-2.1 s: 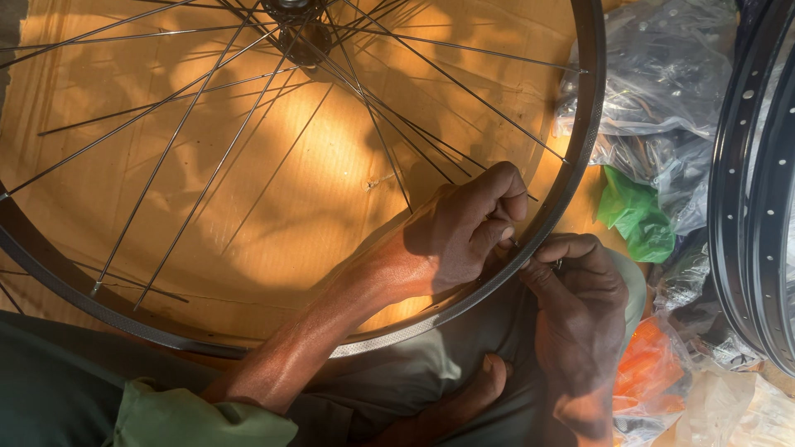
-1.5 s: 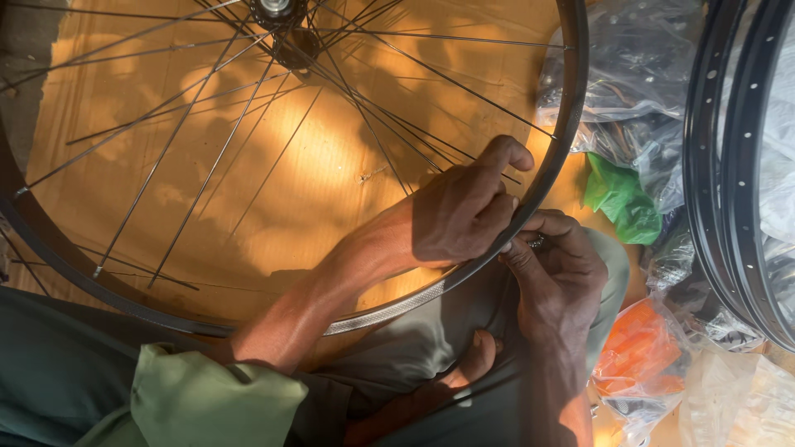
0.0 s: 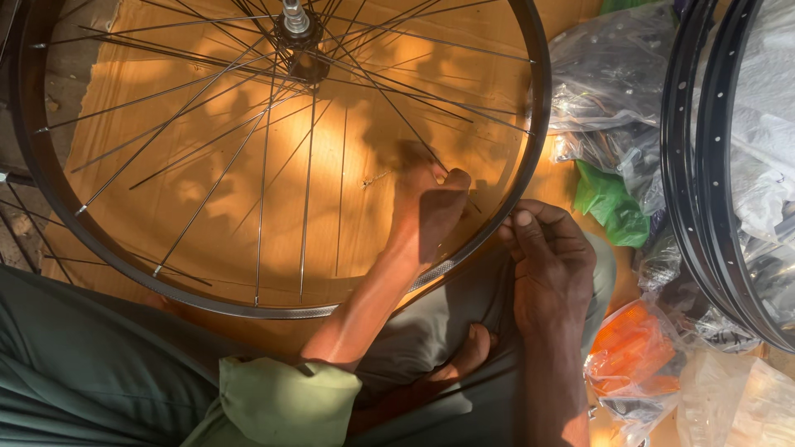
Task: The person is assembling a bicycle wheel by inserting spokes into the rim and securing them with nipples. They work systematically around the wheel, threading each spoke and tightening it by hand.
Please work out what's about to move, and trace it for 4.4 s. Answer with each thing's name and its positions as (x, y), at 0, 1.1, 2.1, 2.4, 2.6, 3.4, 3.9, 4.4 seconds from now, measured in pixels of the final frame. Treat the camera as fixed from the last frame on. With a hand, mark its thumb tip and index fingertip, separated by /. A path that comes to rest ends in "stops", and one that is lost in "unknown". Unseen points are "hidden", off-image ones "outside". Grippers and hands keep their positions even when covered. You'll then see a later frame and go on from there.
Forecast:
black spoked bicycle wheel: (283, 72) (286, 86) (293, 72) (300, 70) (305, 72) (307, 64) (310, 94) (310, 97)
left hand: (464, 183)/(456, 195) (477, 177)/(474, 183) (505, 208)/(508, 162) (502, 199)/(526, 147) (504, 195)/(511, 156) (509, 193)/(523, 137) (336, 111)/(334, 94) (332, 85)/(329, 64)
right hand: (525, 218)/(518, 207) (504, 224)/(512, 220) (510, 214)/(504, 213) (509, 211)/(502, 211) (511, 214)/(508, 209) (512, 211)/(512, 202) (542, 223)/(548, 201) (512, 223)/(499, 218)

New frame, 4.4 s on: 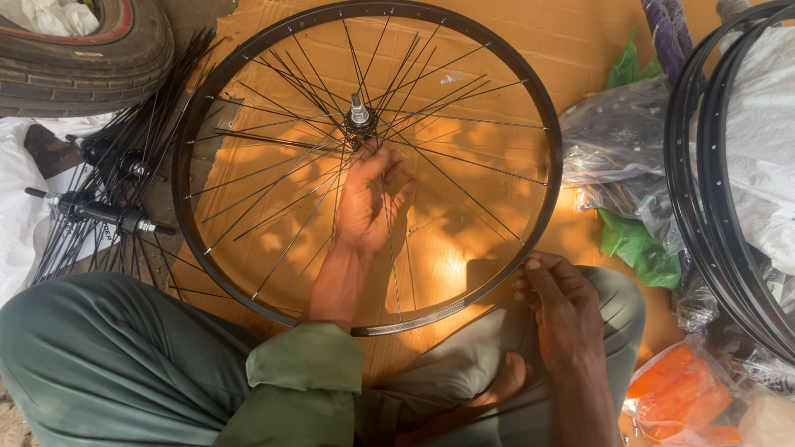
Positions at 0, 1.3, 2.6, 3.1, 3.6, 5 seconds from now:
black spoked bicycle wheel: (366, 166) (362, 151) (348, 159) (348, 160) (351, 152) (371, 152)
left hand: (383, 157)/(381, 142) (461, 288)/(453, 273) (518, 241)/(514, 218) (507, 238)/(516, 223) (508, 240)/(516, 225) (525, 241)/(536, 201)
right hand: (535, 263)/(523, 260) (550, 227)/(543, 232) (530, 264)/(538, 258) (526, 265)/(535, 259) (529, 261)/(543, 252) (537, 255)/(538, 249)

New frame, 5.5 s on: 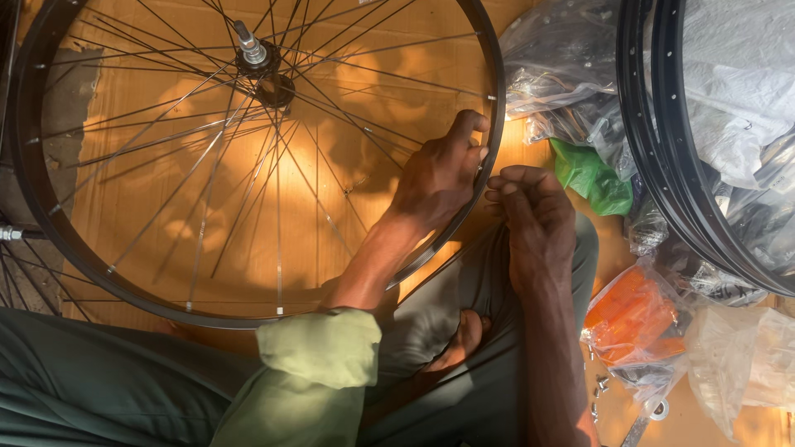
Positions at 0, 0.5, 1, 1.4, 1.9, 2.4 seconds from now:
handful of small metal spoke nipples: (505, 199) (501, 189) (499, 209) (497, 226) (495, 226) hidden
left hand: (481, 152)/(478, 125) (443, 174)/(433, 160) (438, 165)/(425, 175) (433, 163)/(423, 171) (431, 162)/(421, 172) (442, 165)/(433, 175)
right hand: (503, 186)/(502, 174) (502, 189)/(497, 172) (484, 209)/(487, 200) (470, 219)/(474, 219) (463, 222)/(471, 215) (467, 213)/(476, 204)

